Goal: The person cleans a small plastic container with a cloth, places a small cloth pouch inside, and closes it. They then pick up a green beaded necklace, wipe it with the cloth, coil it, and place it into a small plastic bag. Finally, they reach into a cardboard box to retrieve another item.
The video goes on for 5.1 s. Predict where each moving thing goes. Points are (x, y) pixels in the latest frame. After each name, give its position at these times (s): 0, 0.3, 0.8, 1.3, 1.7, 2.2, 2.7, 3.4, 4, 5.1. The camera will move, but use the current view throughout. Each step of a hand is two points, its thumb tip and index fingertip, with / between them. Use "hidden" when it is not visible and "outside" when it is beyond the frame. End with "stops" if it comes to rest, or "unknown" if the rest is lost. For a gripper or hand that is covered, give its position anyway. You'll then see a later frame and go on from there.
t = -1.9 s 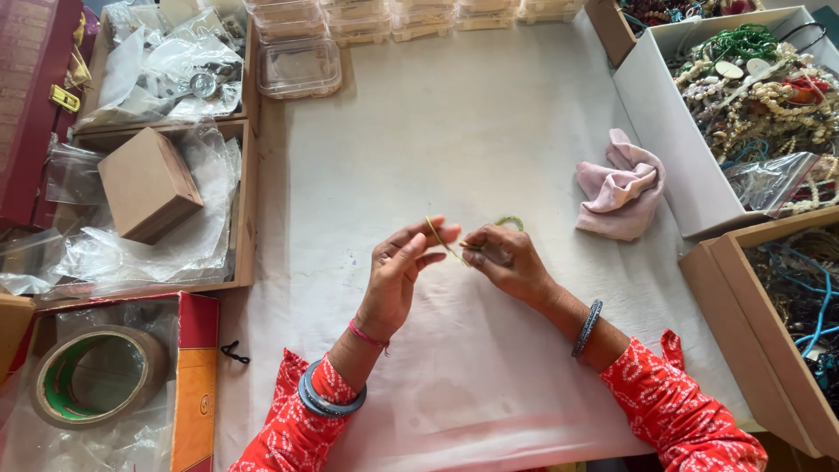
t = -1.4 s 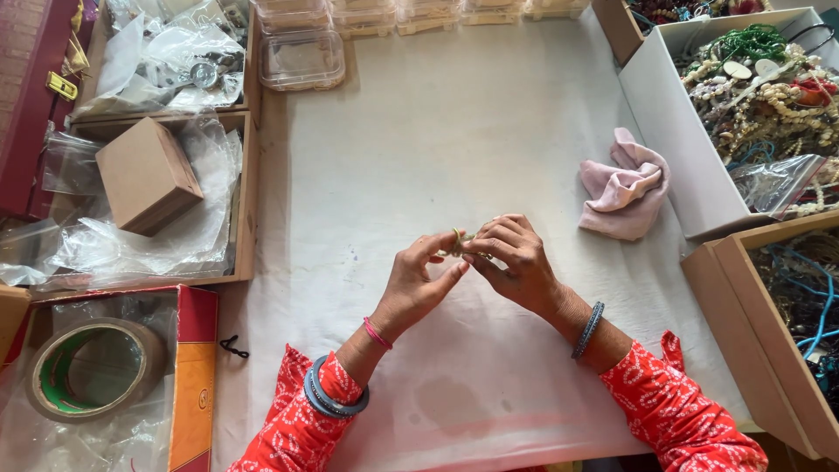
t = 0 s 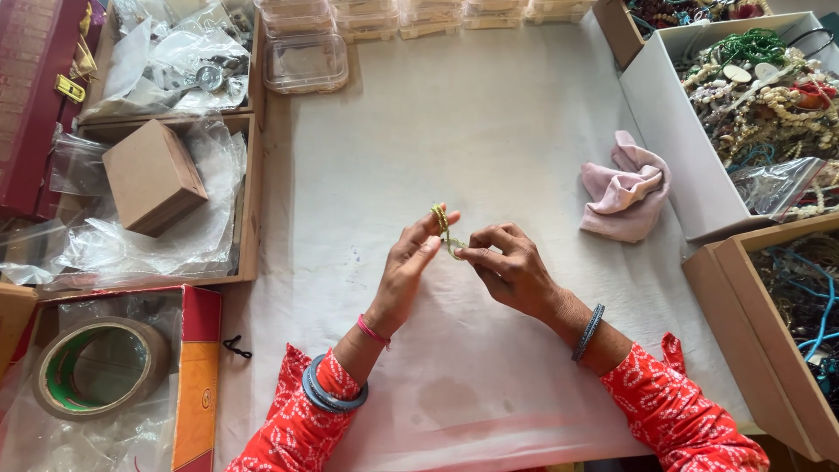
green beaded necklace: (443, 227) (458, 249) (449, 236) (450, 230) (460, 250) (458, 247) (460, 248) (469, 236) (483, 215) (483, 215)
left hand: (432, 238)/(442, 204) (465, 265)/(462, 234) (442, 241)/(459, 234) (457, 257)/(454, 218) (461, 261)/(466, 250) (454, 258)/(465, 248) (459, 260)/(458, 252) (461, 234)/(458, 224) (463, 207)/(464, 196) (450, 219)/(461, 197)
right hand: (471, 259)/(456, 250) (472, 250)/(467, 241) (479, 246)/(477, 238) (479, 254)/(467, 249) (470, 249)/(468, 239) (473, 245)/(470, 230) (465, 257)/(456, 231) (484, 237)/(481, 225) (511, 209)/(513, 200) (520, 208)/(521, 185)

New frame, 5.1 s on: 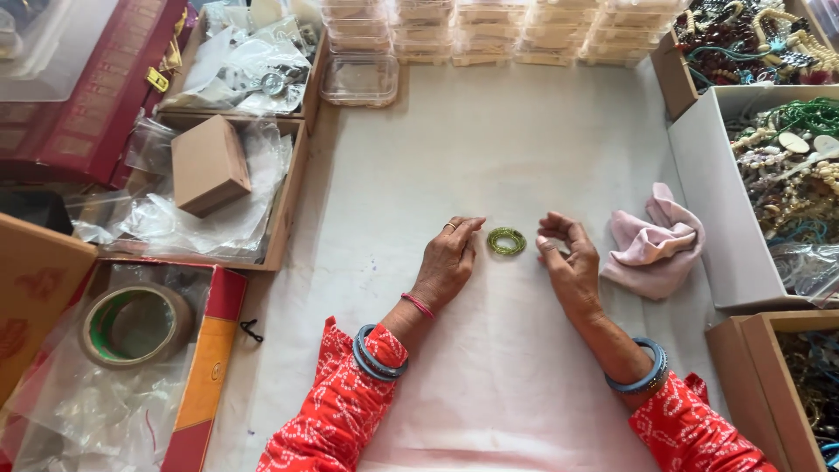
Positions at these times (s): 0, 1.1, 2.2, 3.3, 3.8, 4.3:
small clear zip bag with red seal: hidden hidden hidden hidden (71, 440) (395, 258)
left hand: (469, 240)/(482, 221) outside (153, 450)/(134, 432) (113, 441)/(83, 456) (76, 433)/(64, 453) (395, 255)/(402, 263)
right hand: (540, 240)/(545, 218) (532, 237)/(534, 224) (553, 237)/(556, 225) (539, 250)/(540, 242) (540, 250)/(540, 241) (443, 274)/(441, 258)

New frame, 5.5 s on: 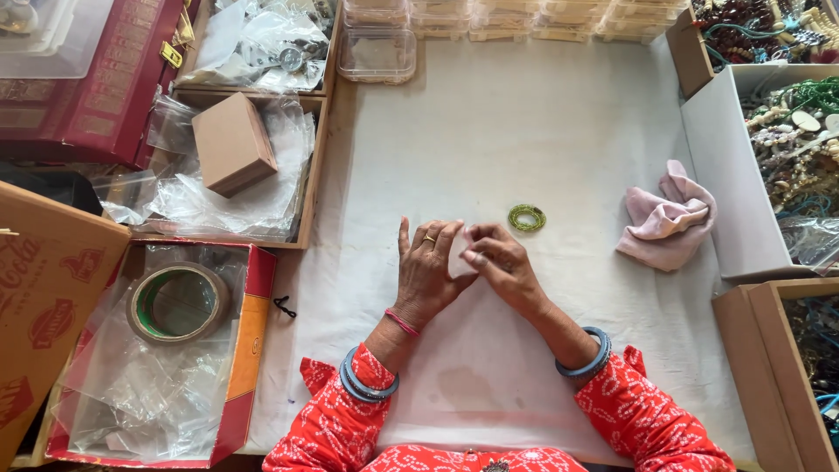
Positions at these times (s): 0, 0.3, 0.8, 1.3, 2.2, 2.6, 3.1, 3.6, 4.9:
green beaded necklace: (527, 218) (527, 218) (527, 218) (527, 218) (525, 221) (524, 222) (517, 225) (529, 222) (488, 250)
left hand: (482, 272)/(460, 226) (491, 277)/(447, 206) (485, 270)/(461, 227) (483, 271)/(464, 228) (487, 268)/(459, 225) (490, 270)/(463, 228) stops
right hand: (470, 255)/(467, 257) (486, 241)/(475, 246) (461, 265)/(456, 247) (461, 272)/(457, 269) (509, 218)/(511, 215) (535, 222)/(545, 213) (541, 225)/(535, 209) (533, 223)/(539, 211) (489, 251)/(487, 243)

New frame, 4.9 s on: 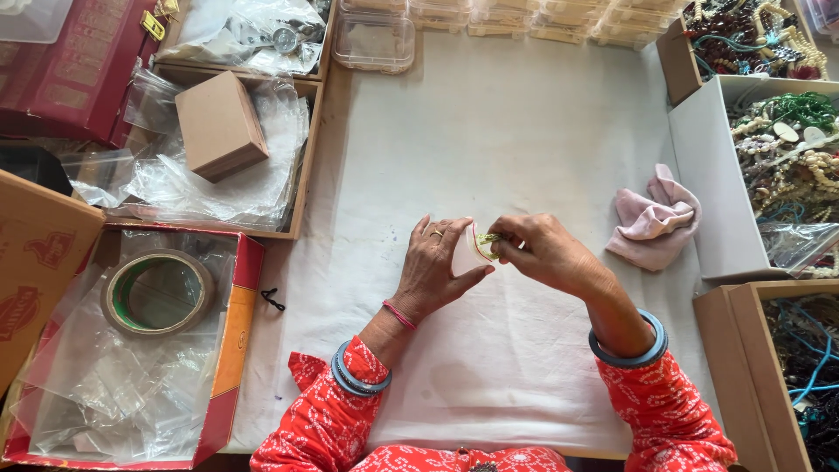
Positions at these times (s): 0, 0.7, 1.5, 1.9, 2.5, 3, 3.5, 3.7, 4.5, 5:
green beaded necklace: (485, 244) (461, 259) (466, 252) (465, 256) (466, 264) (470, 268) (467, 266) (468, 265) (545, 208) (513, 201)
small clear zip bag with red seal: (471, 250) (462, 251) (468, 242) (467, 246) (469, 255) (471, 260) (469, 257) (471, 255) (552, 208) (520, 201)
left hand: (493, 270)/(470, 220) (488, 264)/(466, 220) (455, 231)/(466, 236) (459, 233)/(469, 237) (460, 234)/(471, 236) (471, 242)/(474, 242) (465, 239)/(467, 243) (467, 240)/(466, 231) (452, 230)/(455, 219) (470, 249)/(470, 229)
right hand: (493, 245)/(490, 237) (488, 232)/(485, 219) (497, 235)/(490, 219) (488, 248)/(489, 250) (482, 252)/(484, 251) (482, 249)/(479, 248) (482, 251)/(484, 238) (487, 247)/(484, 244) (575, 213)/(579, 210) (567, 210)/(564, 192)

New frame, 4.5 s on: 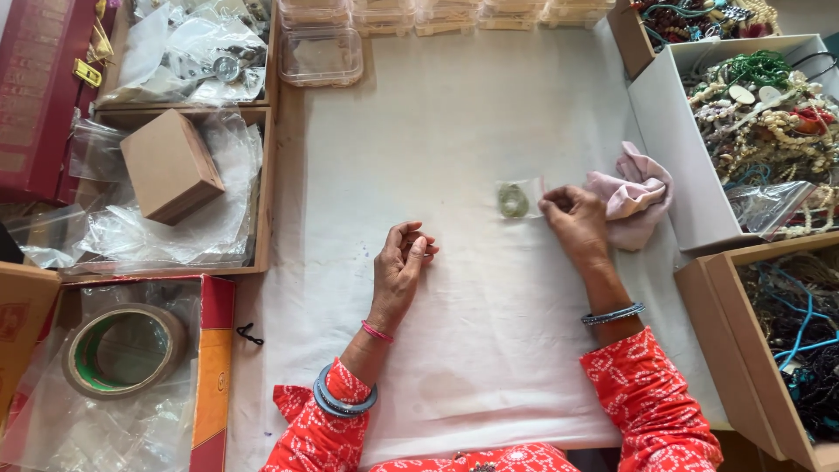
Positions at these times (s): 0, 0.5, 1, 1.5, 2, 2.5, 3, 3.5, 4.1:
green beaded necklace: (511, 201) (479, 198) stops
small clear zip bag with red seal: (518, 199) (486, 197) stops
left hand: (420, 237)/(422, 226) (440, 254)/(437, 234) (436, 253)/(433, 238) (435, 260)/(434, 241) (432, 259)/(430, 244) (431, 264)/(430, 247) (416, 305)/(403, 312) outside outside
right hand: (541, 201)/(545, 197) (531, 199)/(526, 182) (522, 206)/(517, 188) (512, 203)/(512, 181) (513, 200)/(524, 187) (526, 200)/(538, 179) (483, 229)/(482, 222) (484, 227)/(483, 222) (494, 216)/(493, 214)

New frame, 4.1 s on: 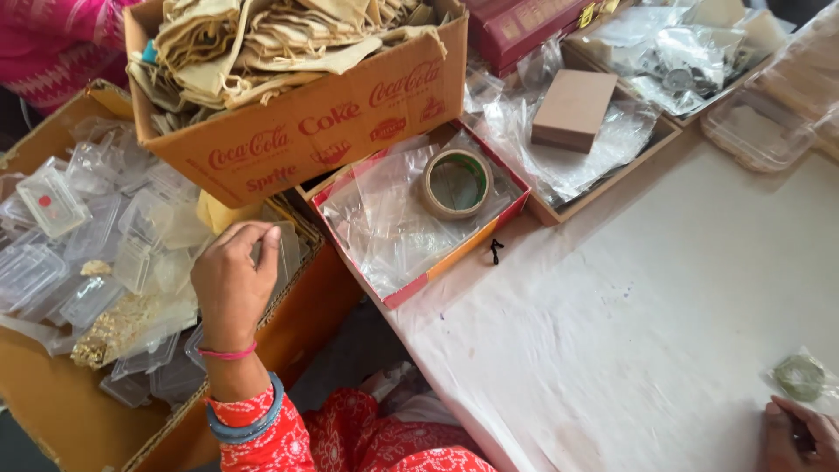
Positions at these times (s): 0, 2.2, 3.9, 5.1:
bunch of beige cloth pouches: hidden outside (384, 3) outside
left hand: (271, 227)/(265, 224) outside outside outside

